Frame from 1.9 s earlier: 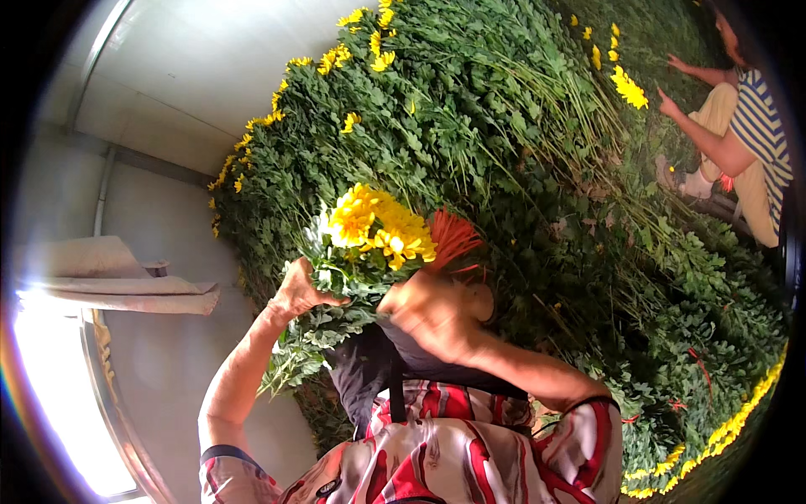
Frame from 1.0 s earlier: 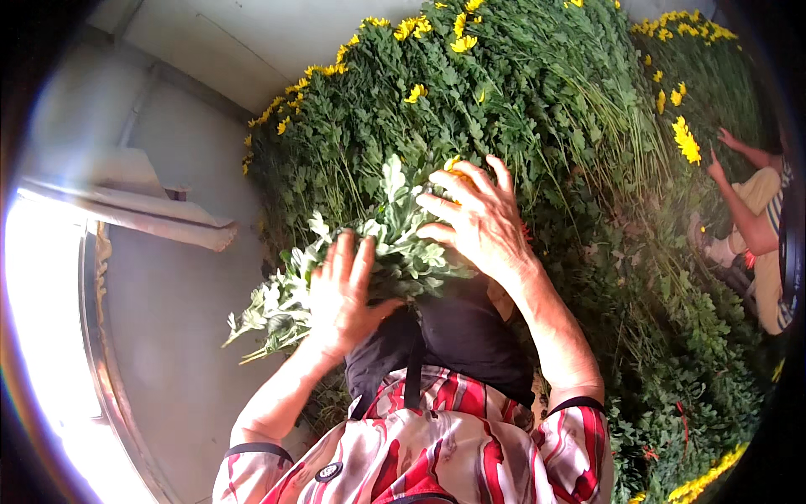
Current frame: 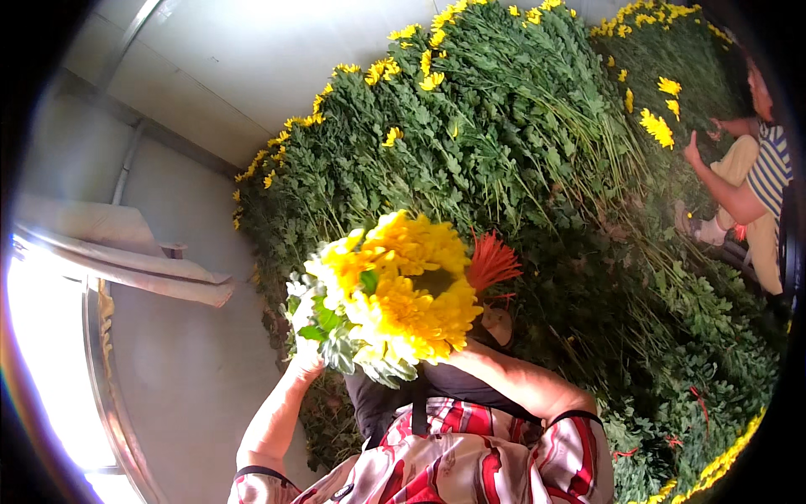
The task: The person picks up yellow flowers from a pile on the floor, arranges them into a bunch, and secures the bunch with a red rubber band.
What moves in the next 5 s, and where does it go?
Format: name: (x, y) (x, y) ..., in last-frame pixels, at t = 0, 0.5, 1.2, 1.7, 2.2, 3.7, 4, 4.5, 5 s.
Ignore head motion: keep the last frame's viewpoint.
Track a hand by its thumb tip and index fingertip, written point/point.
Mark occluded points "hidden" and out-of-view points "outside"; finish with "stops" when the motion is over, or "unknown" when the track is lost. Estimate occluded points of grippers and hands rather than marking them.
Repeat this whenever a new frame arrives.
bunch of yellow chrysanthemums: (384, 302) (399, 300) (377, 277) (299, 289) (312, 297) (369, 317) (368, 335) (369, 324) (377, 334)
red tie band: hidden hidden hidden (490, 255) (487, 241) (371, 286) (387, 299) (401, 315) (384, 308)
left hand: (344, 337)/(331, 307) (367, 362)/(347, 290) (361, 316)/(351, 290) (311, 316)/(309, 299) (325, 330)/(325, 309) (417, 310)/(406, 300) (398, 320)/(396, 299) (399, 313)/(401, 310) (410, 414)/(411, 395)
right hand: (380, 333)/(378, 300) (375, 314)/(381, 281) (372, 312)/(376, 282) (491, 263)/(492, 271) (481, 252)/(490, 255) (359, 288)/(370, 299) (382, 264)/(381, 282) (359, 288)/(364, 283) (364, 287)/(364, 283)

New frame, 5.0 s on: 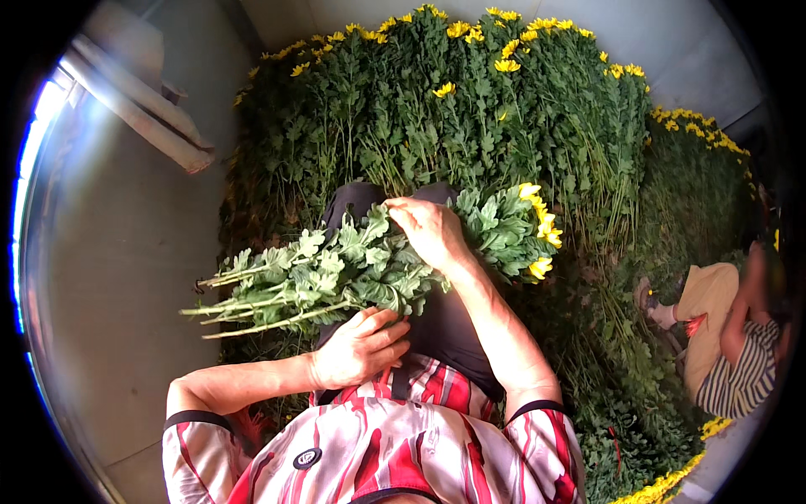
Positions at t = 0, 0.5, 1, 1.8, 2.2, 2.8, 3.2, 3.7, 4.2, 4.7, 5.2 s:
bunch of yellow chrysanthemums: (384, 262) (391, 262) (387, 262) (391, 262) (391, 277) (395, 271) (398, 269) (397, 263) (397, 268) (392, 260) (393, 206)
red tie band: (408, 238) (399, 222) (391, 243) (398, 255) (407, 263) (413, 244) (404, 234) (393, 233) (402, 242) (408, 253) hidden
left hand: (393, 359)/(407, 339) (401, 205)/(410, 222) (390, 226)/(396, 230) (369, 246)/(356, 243) (392, 206)/(378, 227) (411, 259)/(413, 258) (404, 243)/(406, 246) (395, 256)/(405, 249) (399, 258)/(405, 250) (389, 266)/(392, 250) (397, 345)/(398, 320)
right hand: (395, 207)/(391, 204) (421, 210)/(410, 225) (403, 240)/(412, 229) (431, 278)/(436, 280) (417, 286)/(431, 287) (425, 244)/(422, 241) (414, 256)/(418, 254) (416, 248)/(420, 248) (419, 260)/(420, 254) (442, 275)/(446, 235) (497, 249)/(497, 216)

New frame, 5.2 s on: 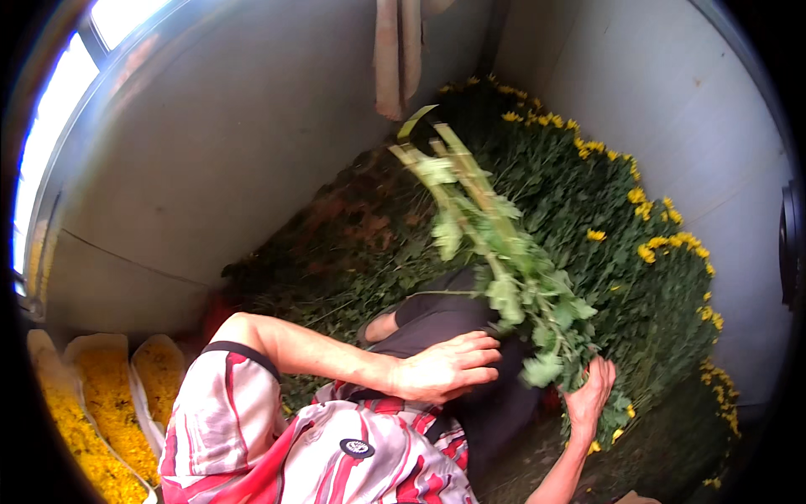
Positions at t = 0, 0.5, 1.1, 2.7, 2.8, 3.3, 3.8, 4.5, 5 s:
bunch of yellow chrysanthemums: (535, 296) (606, 333) (599, 478) hidden hidden hidden hidden hidden hidden
bunch of yellow chrysanthemums: hidden hidden hidden (580, 282) (581, 281) (603, 233) (604, 250) (597, 221) (608, 235)
left hand: (474, 392)/(498, 378) (541, 302)/(557, 268) (500, 172)/(507, 158) (579, 328)/(575, 322) (579, 326)/(574, 319) (613, 254)/(608, 244) (613, 253)/(606, 266) (600, 243)/(601, 244) (616, 241)/(613, 253)
right hand: (572, 378)/(591, 358) (578, 408)/(606, 396) (584, 493)/(617, 484) (566, 343)/(568, 342) (565, 331)/(568, 332) (565, 322)/(566, 319) (587, 334)/(586, 332) (594, 274)/(596, 282) (598, 293)/(593, 293)

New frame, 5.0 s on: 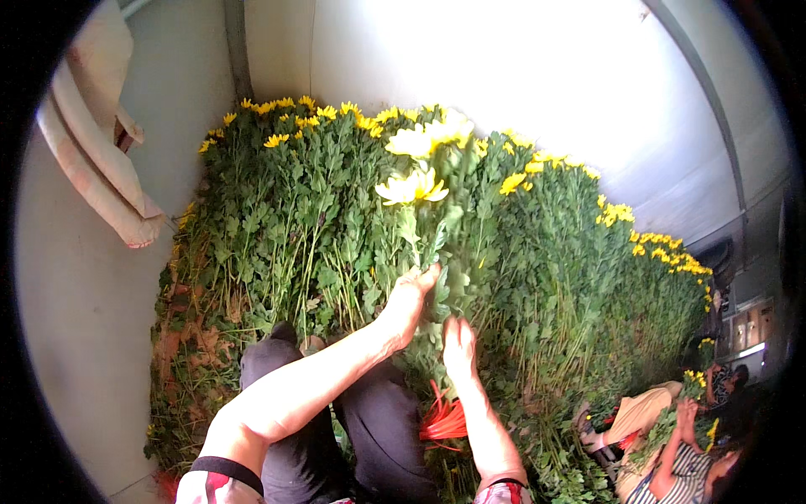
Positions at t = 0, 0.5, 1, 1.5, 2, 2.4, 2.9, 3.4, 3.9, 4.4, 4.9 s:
bunch of yellow chrysanthemums: (426, 246) (437, 241) (426, 242) (397, 237) (349, 259) (357, 255) (343, 251) (335, 252) (340, 265) (347, 266) (425, 257)
left hand: (436, 261)/(440, 278) (428, 243)/(433, 247) (403, 225)/(433, 235) (405, 234)/(410, 236) (347, 236)/(349, 239) (362, 250)/(371, 257) (350, 242)/(347, 239) (346, 228)/(340, 225) (344, 234)/(351, 235) (352, 241)/(348, 236) (414, 252)/(413, 250)
right hand: (449, 320)/(446, 316) (437, 335)/(447, 339) (429, 348)/(440, 332) (393, 355)/(400, 336) (439, 260)/(462, 258) (386, 274)/(424, 256) (408, 263)/(428, 248) (522, 285)/(529, 260) (448, 343)/(463, 315) (456, 329)/(465, 318) (460, 346)/(465, 334)

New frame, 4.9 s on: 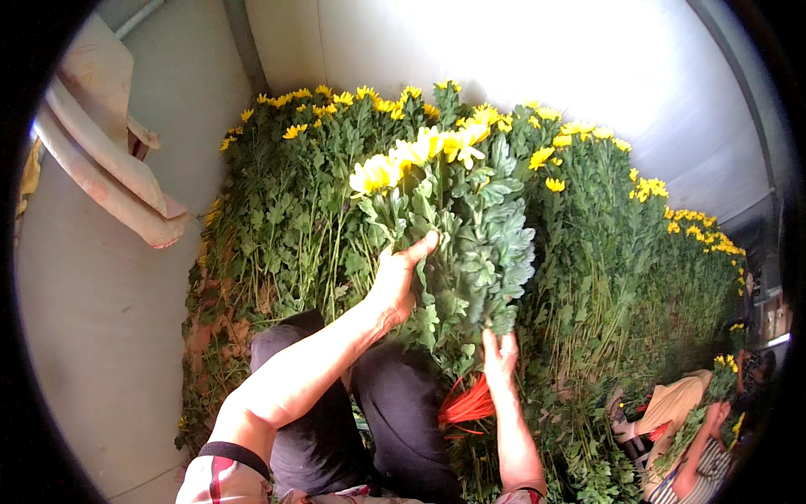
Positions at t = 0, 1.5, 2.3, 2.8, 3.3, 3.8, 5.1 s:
bunch of yellow chrysanthemums: (447, 239) (419, 238) (484, 256) (501, 256) (518, 251) (493, 253) (346, 274)
left hand: (433, 234)/(433, 232) (413, 231)/(414, 230) (470, 241)/(475, 243) (466, 233)/(479, 236) (509, 287)/(500, 243) (477, 256)/(485, 250) (334, 263)/(332, 264)
right hand: (487, 331)/(493, 318) (525, 272)/(538, 274) (457, 342)/(471, 320) (488, 348)/(499, 322) (486, 350)/(505, 326) (494, 347)/(502, 339) (458, 303)/(462, 294)

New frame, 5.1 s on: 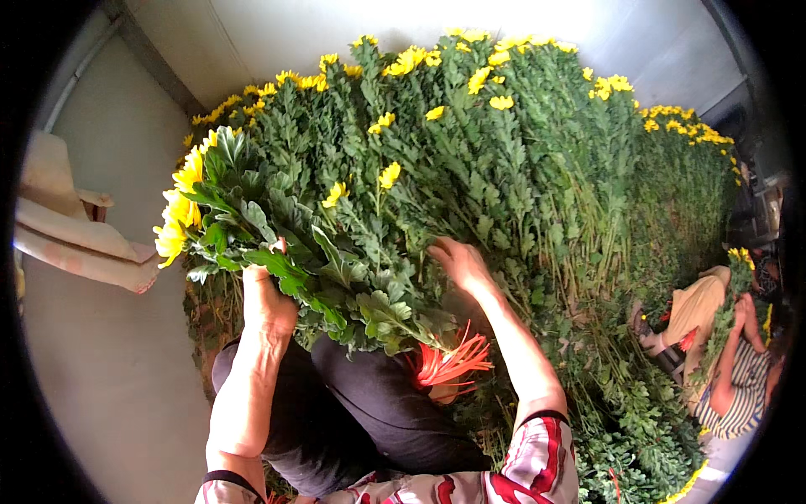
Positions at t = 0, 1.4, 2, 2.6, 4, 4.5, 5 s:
bunch of yellow chrysanthemums: (290, 252) (296, 253) (328, 228) (368, 196) (411, 210) (420, 220) (348, 239)
left hand: (274, 245)/(275, 246) (292, 256)/(294, 254) (337, 241)/(333, 233) (387, 193)/(389, 189) (427, 239)/(429, 229) (421, 241)/(428, 239) (326, 244)/(344, 241)
right hand: (431, 250)/(435, 239) (458, 288)/(450, 270) (476, 216)/(488, 204) (539, 249)/(543, 235) (470, 272)/(511, 205) (434, 223)/(434, 226) (511, 203)/(535, 198)

